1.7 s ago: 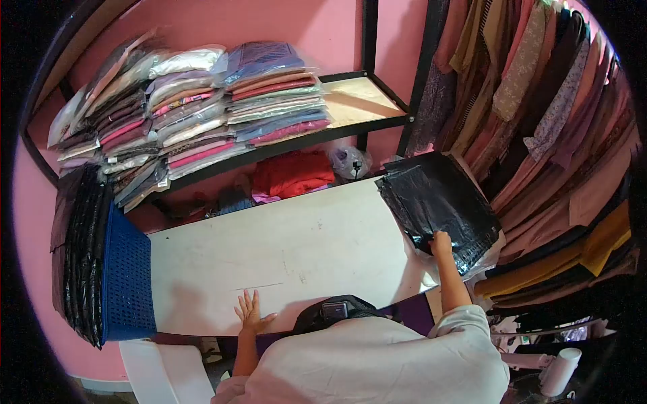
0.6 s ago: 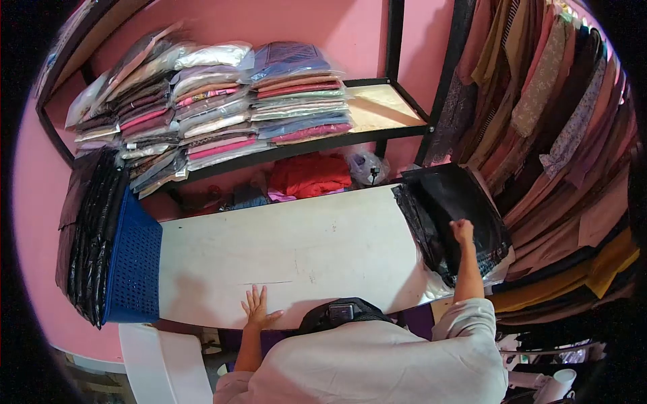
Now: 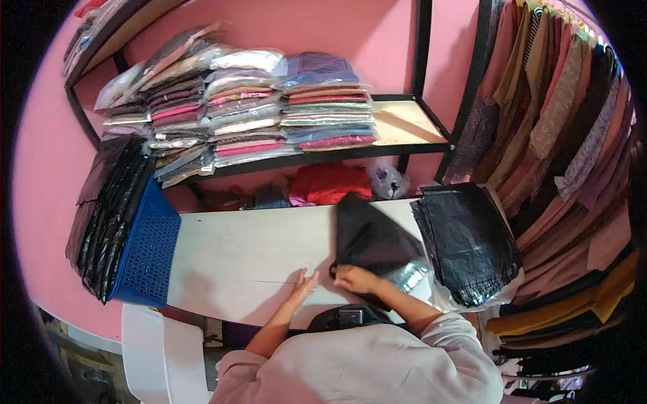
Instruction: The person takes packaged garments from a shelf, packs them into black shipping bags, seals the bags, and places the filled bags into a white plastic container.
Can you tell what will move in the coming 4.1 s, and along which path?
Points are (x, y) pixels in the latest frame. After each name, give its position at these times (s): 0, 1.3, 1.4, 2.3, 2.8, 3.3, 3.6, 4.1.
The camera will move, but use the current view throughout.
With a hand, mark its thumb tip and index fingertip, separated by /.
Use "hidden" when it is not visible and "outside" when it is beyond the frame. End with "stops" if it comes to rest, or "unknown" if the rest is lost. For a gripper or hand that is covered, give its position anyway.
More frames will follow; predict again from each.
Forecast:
black plastic shipping bag: (376, 245) (293, 266) (289, 264) (267, 254) (262, 246) (273, 259) (279, 262) (284, 260)
white garment in clear plastic: (248, 62) (248, 62) (248, 62) (245, 60) (251, 55) (321, 57) (365, 162) (382, 257)
left hand: (318, 278)/(302, 269) (299, 283)/(273, 269) (293, 283)/(268, 269) (260, 269)/(248, 254) (258, 268)/(245, 251) (262, 271)/(250, 256) (263, 272)/(251, 255) (311, 268)/(303, 256)
right hand: (338, 283)/(341, 280) (338, 290)/(330, 275) (337, 288)/(329, 274) (251, 82)/(245, 70) (253, 53)/(248, 44) (330, 24)/(330, 14) (392, 114)/(385, 99) (409, 306)/(399, 286)

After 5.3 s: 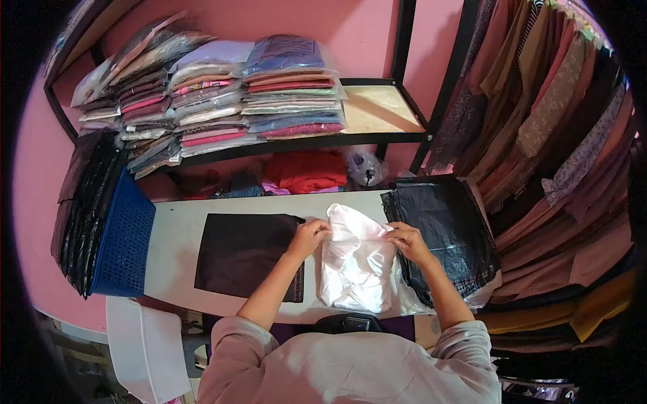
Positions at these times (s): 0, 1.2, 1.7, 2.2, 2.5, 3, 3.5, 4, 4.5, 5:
white garment in clear plastic: (357, 259) (356, 244) (352, 259) (350, 257) (353, 256) (351, 255) (354, 249) (353, 275) stops
left hand: (331, 235)/(329, 224) (324, 268)/(318, 264) (325, 275)/(324, 277) (319, 270)/(323, 275) (328, 278)/(321, 268) (330, 294)/(339, 275) (312, 243)/(312, 239) (340, 252)/(325, 235) unknown
right hand: (389, 241)/(387, 236) (406, 273)/(407, 269) (389, 274)/(394, 279) (384, 269)/(388, 265) (359, 299)/(354, 271) (374, 290)/(365, 271) (393, 233)/(392, 233) (358, 255)/(369, 234) (354, 257)/(361, 237) (363, 258)/(375, 238)

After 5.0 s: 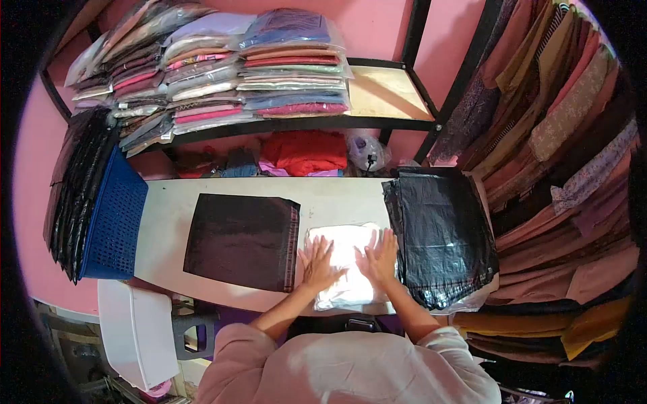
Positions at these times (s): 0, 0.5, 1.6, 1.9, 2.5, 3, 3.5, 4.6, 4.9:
black plastic shipping bag: (243, 241) (243, 241) (243, 241) (251, 236) (279, 229) (279, 229) (269, 232) (279, 233) (280, 233)
white garment in clear plastic: (347, 266) (347, 266) (339, 277) (355, 273) (374, 269) (333, 287) (327, 278) (309, 291) (308, 291)
left hand: (346, 267)/(332, 241) (323, 256)/(304, 238) (318, 254)/(313, 258) (291, 268)/(272, 248) (291, 270)/(295, 255) (289, 257)/(291, 243) (293, 268)/(299, 252) (268, 292)/(266, 278) (270, 289)/(262, 272)
right hand: (359, 250)/(373, 231) (370, 252)/(393, 234) (336, 263)/(343, 250) (361, 258)/(360, 250) (383, 250)/(379, 243) (323, 275)/(313, 265) (301, 262)/(300, 258) (346, 266)/(347, 254) (335, 270)/(337, 246)

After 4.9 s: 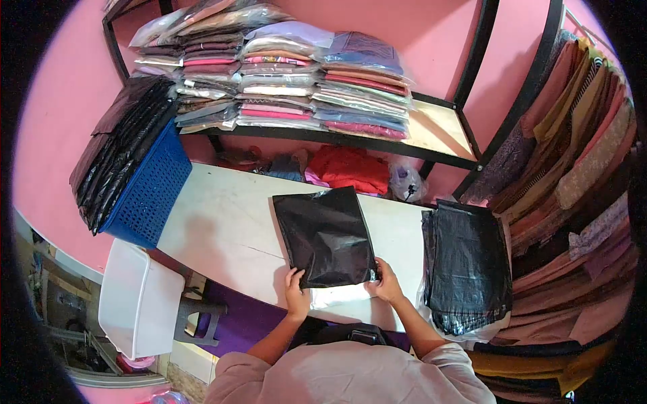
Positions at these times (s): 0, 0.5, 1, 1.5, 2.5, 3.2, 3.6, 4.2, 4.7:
black plastic shipping bag: (325, 238) (328, 238) (348, 225) (356, 204) (348, 262) (346, 259) stops
left hand: (304, 288)/(301, 270) (307, 289)/(305, 285) (302, 254)/(302, 254) (289, 218)/(284, 213) (339, 253)/(333, 234) unknown
right hand: (371, 281)/(377, 259) (382, 278)/(380, 275) (401, 255)/(399, 255) (421, 217)/(420, 215) (373, 252)/(382, 235) unknown

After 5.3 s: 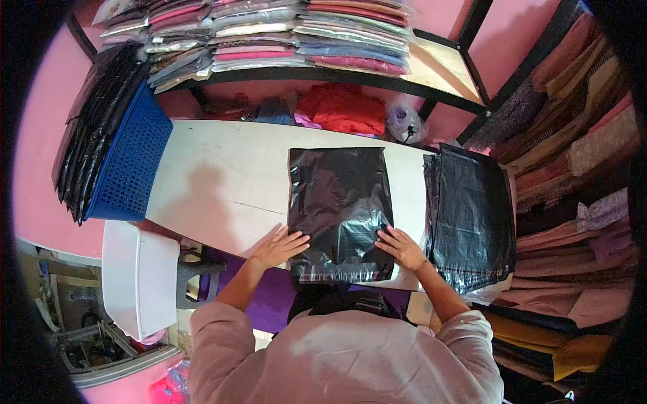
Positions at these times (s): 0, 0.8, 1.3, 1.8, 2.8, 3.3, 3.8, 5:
black plastic shipping bag: (340, 214) (346, 204) (346, 205) (346, 204) (352, 234) (352, 232) (353, 230) (87, 141)
left hand: (289, 253)/(306, 244) (299, 224)/(295, 234) (303, 229)/(293, 232) (317, 250)/(317, 218) (303, 196)/(293, 192) (320, 215)/(291, 198) (320, 205)/(315, 202) (51, 158)/(52, 154)
right hand: (394, 250)/(377, 240) (396, 218)/(395, 231) (369, 230)/(379, 209) (379, 251)/(388, 216) (401, 202)/(416, 192) (394, 216)/(416, 203) (387, 224)/(391, 215) (82, 118)/(86, 98)

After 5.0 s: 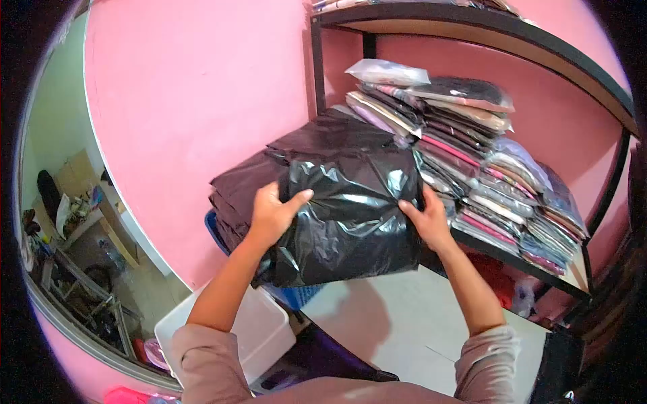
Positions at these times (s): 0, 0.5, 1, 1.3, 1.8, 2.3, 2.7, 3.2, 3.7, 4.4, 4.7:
black plastic shipping bag: (349, 217) (277, 171) (272, 172) (271, 171) (281, 159) stops
blue garment in clear plastic: (561, 195) (561, 195) (561, 195) (561, 195) (561, 195) (561, 195) (561, 195) (561, 195) (558, 191) (574, 226) (551, 303)
left hand: (309, 195)/(306, 189) (232, 157)/(230, 158) (229, 170)/(223, 169) (269, 183)/(255, 169) (284, 237)/(257, 212) (372, 362)/(373, 343) (439, 375)/(436, 355) (465, 368)/(466, 351) stops
right hand: (401, 204)/(407, 184) (297, 129)/(313, 112) (298, 140)/(303, 134) (291, 177)/(299, 158) (382, 249)/(392, 229) (460, 375)/(473, 366) (494, 389)/(501, 380) (567, 289)/(568, 285) (565, 214)/(565, 200) (581, 252)/(582, 249) (539, 357)/(540, 352)

